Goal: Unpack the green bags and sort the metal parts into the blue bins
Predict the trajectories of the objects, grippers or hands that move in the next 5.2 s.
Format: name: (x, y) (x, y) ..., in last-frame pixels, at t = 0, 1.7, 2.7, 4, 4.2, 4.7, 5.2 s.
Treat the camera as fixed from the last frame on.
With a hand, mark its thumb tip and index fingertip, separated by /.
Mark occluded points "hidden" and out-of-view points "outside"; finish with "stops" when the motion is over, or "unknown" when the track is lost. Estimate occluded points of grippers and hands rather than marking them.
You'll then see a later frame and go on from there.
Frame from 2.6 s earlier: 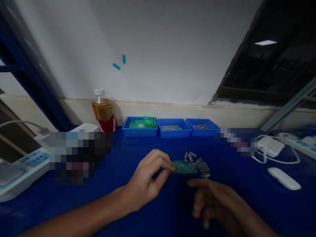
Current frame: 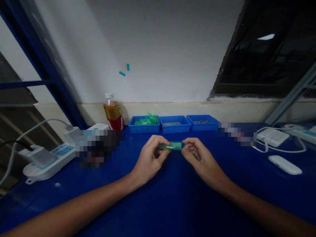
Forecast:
right hand: (183, 149)/(181, 145) (184, 156)/(181, 151) (179, 164)/(175, 151) (183, 154)/(181, 154) (183, 155)/(181, 152) (183, 153)/(182, 155) (185, 150)/(183, 148)

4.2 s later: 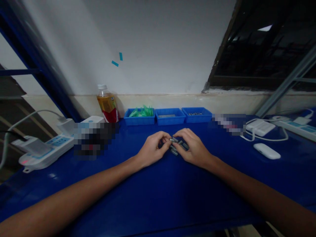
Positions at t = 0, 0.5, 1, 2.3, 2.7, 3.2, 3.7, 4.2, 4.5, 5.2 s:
small metal screws: hidden hidden hidden (179, 143) (174, 139) (193, 112) hidden hidden hidden hidden
left hand: (171, 141)/(171, 141) (172, 143)/(173, 139) (172, 141)/(173, 142) (171, 147)/(172, 144) (170, 140)/(169, 144) (179, 157)/(178, 136) (192, 160)/(194, 147) (175, 154)/(177, 148) (176, 153)/(176, 147) (165, 137)/(168, 136)
right hand: (175, 143)/(174, 140) (175, 141)/(174, 143) (177, 138)/(176, 137) (177, 146)/(177, 147) (173, 142)/(172, 137) (189, 114)/(191, 115) (188, 116)/(189, 115) (184, 155)/(179, 150) (183, 149)/(177, 149) (170, 133)/(170, 132)

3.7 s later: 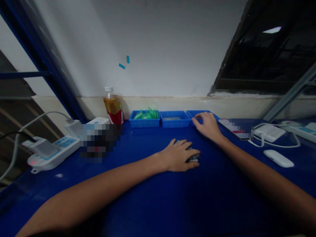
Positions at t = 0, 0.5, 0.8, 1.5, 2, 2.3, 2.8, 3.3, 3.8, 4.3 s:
flat gray metal piece: hidden hidden hidden (176, 140) (176, 136) (172, 132) (173, 133) (192, 116) (181, 117) (182, 118)
left hand: (200, 166)/(201, 153) (182, 160)/(184, 153) (183, 158)/(183, 152) (171, 141)/(174, 140) (173, 136)/(173, 139) (173, 136)/(173, 130) (170, 133)/(172, 137) (158, 150)/(163, 148) stops
right hand: (194, 119)/(195, 119) (192, 161)/(186, 155) (190, 154)/(184, 153) (176, 138)/(176, 136) (175, 139)/(175, 136) (175, 130)/(174, 136) (176, 134)/(175, 135) (194, 115)/(195, 116) (182, 116)/(182, 114) (184, 115)/(182, 117)

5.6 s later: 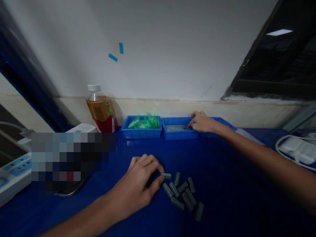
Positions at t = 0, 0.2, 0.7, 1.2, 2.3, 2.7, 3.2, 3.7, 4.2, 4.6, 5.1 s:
flat gray metal piece: (166, 175) (166, 175) (185, 159) (186, 165) (176, 127) hidden hidden hidden hidden hidden hidden
flat gray metal piece: (177, 178) (177, 178) (177, 178) (177, 178) (171, 168) (181, 163) (183, 164) (190, 133) (186, 127) hidden hidden
flat gray metal piece: (168, 190) (168, 190) (168, 190) (168, 190) (168, 190) (168, 190) (168, 190) (168, 190) (167, 189) (186, 175) (185, 170)
left hand: (163, 177)/(163, 177) (163, 176)/(163, 176) (180, 157)/(181, 163) (181, 163)/(181, 166) (172, 171)/(175, 166) (179, 161)/(179, 161) (182, 168)/(183, 166) (175, 181)/(176, 176) (164, 191)/(165, 187) (183, 173)/(180, 181) (186, 178)/(186, 176)
right hand: (191, 125)/(187, 129) (193, 124)/(187, 127) (187, 163)/(184, 155) (188, 169)/(187, 169) (179, 126)/(178, 129) (187, 171)/(183, 165) (189, 169)/(188, 168) (194, 135)/(195, 138) (189, 124)/(187, 125) (190, 186)/(187, 179) (193, 180)/(192, 179)

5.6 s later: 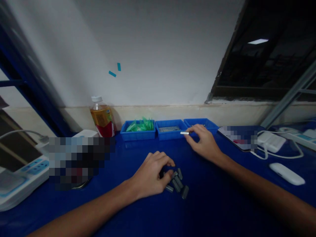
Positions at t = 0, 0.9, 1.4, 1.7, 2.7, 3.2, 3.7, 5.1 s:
flat gray metal piece: hidden (176, 166) (176, 164) (176, 162) (183, 139) (183, 127) hidden hidden
flat gray metal piece: (169, 188) (169, 188) (169, 188) (169, 188) (173, 178) (175, 173) (171, 173) (184, 125)
flat gray metal piece: (176, 186) (176, 186) (176, 186) (176, 186) (176, 186) (176, 186) (176, 186) (173, 180)
left hand: (169, 172)/(174, 166) (172, 163)/(172, 168) (173, 168)/(173, 167) (176, 172)/(173, 169) (176, 188)/(172, 178) (174, 176)/(174, 176) (170, 166)/(170, 168) (175, 185)/(178, 183)
right hand: (186, 135)/(185, 135) (177, 173)/(177, 169) (177, 170)/(178, 166) (181, 165)/(182, 169) (185, 143)/(186, 144) (185, 126)/(184, 126) (179, 176)/(174, 171) (185, 125)/(185, 125)

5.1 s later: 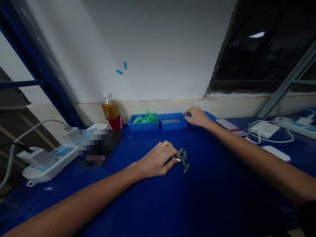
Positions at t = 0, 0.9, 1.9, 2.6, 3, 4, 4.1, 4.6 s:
flat gray metal piece: (176, 159) (176, 150) (177, 151) (177, 150) (183, 118) (183, 116) hidden hidden
flat gray metal piece: (183, 161) hidden hidden hidden hidden (175, 153) (175, 152) (175, 146)
left hand: (178, 161)/(180, 161) (174, 153)/(179, 150) (175, 151)/(174, 151) (176, 152)/(175, 152) (178, 167)/(186, 162) (177, 156)/(175, 154) (176, 152)/(173, 151) (174, 150)/(175, 145)
right hand: (186, 117)/(186, 116) (180, 153)/(181, 155) (180, 154)/(180, 152) (180, 154)/(180, 152) (186, 118)/(186, 119) (183, 116)/(182, 118) (182, 121)/(181, 122) (177, 147)/(181, 153)

